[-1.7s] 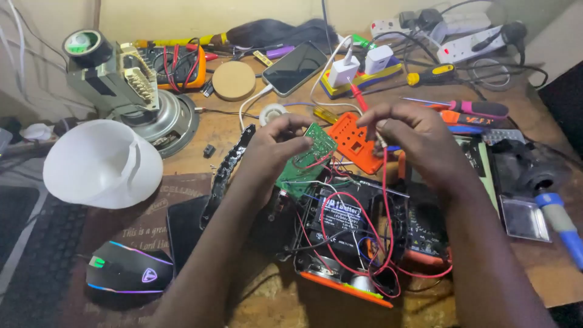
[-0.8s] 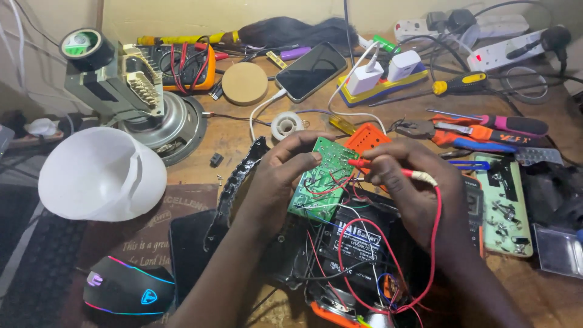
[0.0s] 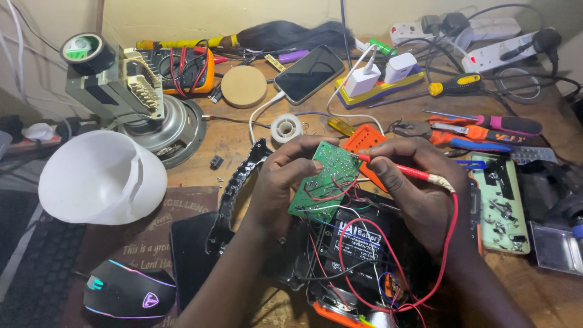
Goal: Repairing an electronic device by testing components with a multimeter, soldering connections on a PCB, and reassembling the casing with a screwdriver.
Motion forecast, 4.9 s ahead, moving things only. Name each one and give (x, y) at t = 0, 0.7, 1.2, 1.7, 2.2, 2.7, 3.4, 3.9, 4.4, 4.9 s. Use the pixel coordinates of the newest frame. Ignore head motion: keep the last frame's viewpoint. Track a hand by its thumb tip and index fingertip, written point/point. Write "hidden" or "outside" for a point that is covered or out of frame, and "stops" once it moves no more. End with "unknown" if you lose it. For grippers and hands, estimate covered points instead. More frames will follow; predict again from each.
red multimeter probe: (404, 169) (408, 169) (411, 170) (417, 173) (416, 174) (407, 180) (400, 181) (367, 199) (361, 201) (365, 196)
left hand: (318, 169)/(334, 145) (320, 170)/(333, 146) (323, 174)/(342, 150) (323, 171)/(337, 149) (322, 172)/(334, 150) (322, 170)/(335, 149) (322, 164)/(336, 150) (317, 153)/(341, 148) stops
right hand: (376, 162)/(372, 156) (381, 160)/(377, 160) (383, 160)/(377, 160) (390, 162)/(387, 163) (388, 164)/(386, 164) (377, 173)/(375, 172) (372, 173)/(374, 172) (340, 200)/(343, 193) (335, 202)/(334, 196) (341, 196)/(340, 192)

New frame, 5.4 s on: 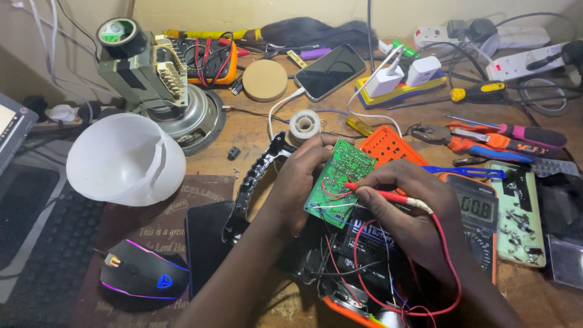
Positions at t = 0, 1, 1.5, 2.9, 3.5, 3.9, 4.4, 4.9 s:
red multimeter probe: (387, 195) (385, 207) (383, 208) (379, 206) (386, 209) stops
left hand: (339, 151)/(349, 148) (331, 150)/(342, 148) (329, 151)/(340, 148) stops
right hand: (359, 193)/(361, 193) (356, 206)/(363, 212) (355, 204)/(363, 210) (349, 205)/(357, 209) (359, 205)/(365, 213) stops

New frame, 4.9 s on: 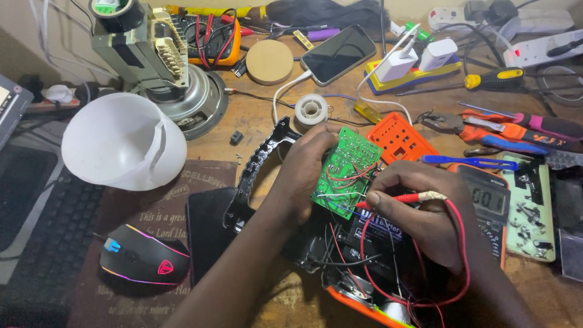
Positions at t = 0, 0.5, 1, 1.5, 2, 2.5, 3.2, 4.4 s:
green and yellow circuit board: (347, 172) (348, 174) (349, 175) (349, 175) (349, 170) (380, 180) (390, 173) (390, 179)
red multimeter probe: (399, 199) (405, 198) (401, 201) (406, 193) (445, 159) (435, 149) (449, 147) (453, 142)
left hand: (338, 141)/(349, 140) (339, 140)/(352, 141) (338, 142)/(348, 142) (340, 142)/(355, 141) (346, 139)/(353, 128) (383, 147)/(397, 148) (364, 166)/(367, 149) (364, 153)/(366, 146)
right hand: (368, 195)/(374, 204) (375, 193)/(378, 202) (370, 197)/(374, 207) (375, 186)/(378, 191) (420, 142)/(405, 137) (400, 156)/(395, 135) (423, 153)/(413, 132) (433, 133)/(417, 124)

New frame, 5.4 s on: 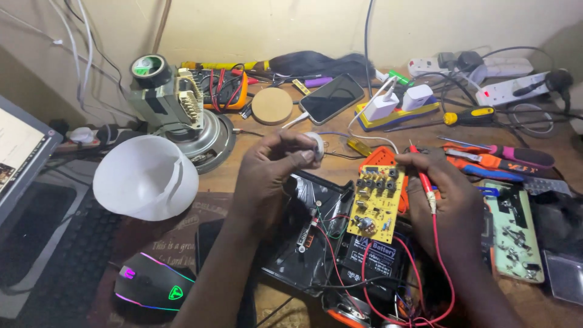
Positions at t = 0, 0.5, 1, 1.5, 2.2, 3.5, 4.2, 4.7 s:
green and yellow circuit board: (376, 202) (378, 209) (377, 206) (376, 208) (376, 206) (373, 204) (363, 193) (358, 190)
red multimeter probe: (424, 179) (432, 198) (437, 201) (430, 213) (448, 191) (441, 172) (446, 175) (413, 193)
small black component: (315, 155) (368, 186) (366, 188) (368, 189) (370, 183) (406, 166) (411, 174) (381, 188)
left hand: (314, 155)/(310, 145) (361, 192)/(359, 178) (359, 196)/(356, 179) (365, 199)/(361, 180) (360, 189)/(364, 172) (361, 190)/(359, 180) (363, 198)/(353, 162) (362, 197)/(347, 161)
right hand: (414, 179)/(398, 160) (400, 188)/(392, 174) (423, 196)/(414, 194) (409, 197)/(394, 204) (431, 179)/(414, 178) (409, 176)/(413, 161) (411, 189)/(418, 168) (384, 197)/(382, 184)

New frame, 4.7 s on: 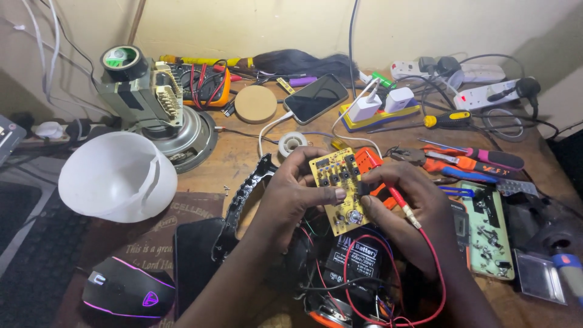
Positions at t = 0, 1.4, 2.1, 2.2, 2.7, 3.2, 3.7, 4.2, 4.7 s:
green and yellow circuit board: (341, 191) (345, 196) (344, 195) (344, 191) (348, 190) (350, 190) (337, 191) (316, 187) (314, 187)
red multimeter probe: (395, 195) (395, 195) (427, 180) (406, 185) (403, 189) (401, 183) stops
blue and grey soldering iron: (569, 272) (569, 272) (569, 272) (569, 272) (569, 272) (569, 272) outside (573, 267) (539, 243)
small black component: (363, 189) hidden hidden hidden (385, 199) stops
left hand: (345, 198)/(330, 161) (365, 200)/(365, 181) (338, 171)/(326, 154) (353, 180)/(323, 156) (367, 212)/(343, 163) (362, 224)/(361, 147) (366, 205)/(352, 171) (300, 153)/(320, 146) (288, 146)/(322, 149)
right hand: (367, 199)/(365, 185) (370, 186)/(361, 186) (409, 186)/(407, 163) (394, 190)/(391, 169) (424, 197)/(408, 173) (520, 283)/(516, 266) outside unknown

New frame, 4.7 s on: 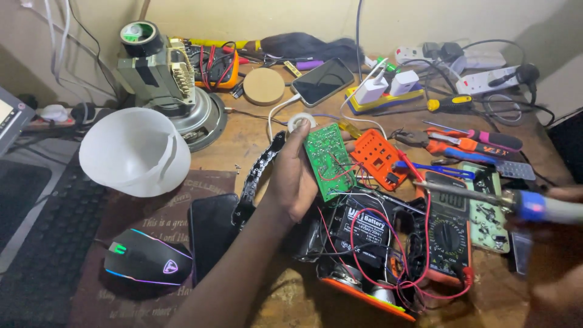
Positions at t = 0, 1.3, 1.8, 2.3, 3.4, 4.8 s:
blue and grey soldering iron: (542, 208) (412, 149) (414, 151) (411, 151) (405, 156) (407, 157)
right hand: (576, 211)/(559, 197) (441, 144)/(419, 144) (443, 145)/(422, 143) (441, 147)/(425, 143) (438, 165)/(424, 154) (439, 166)/(425, 160)

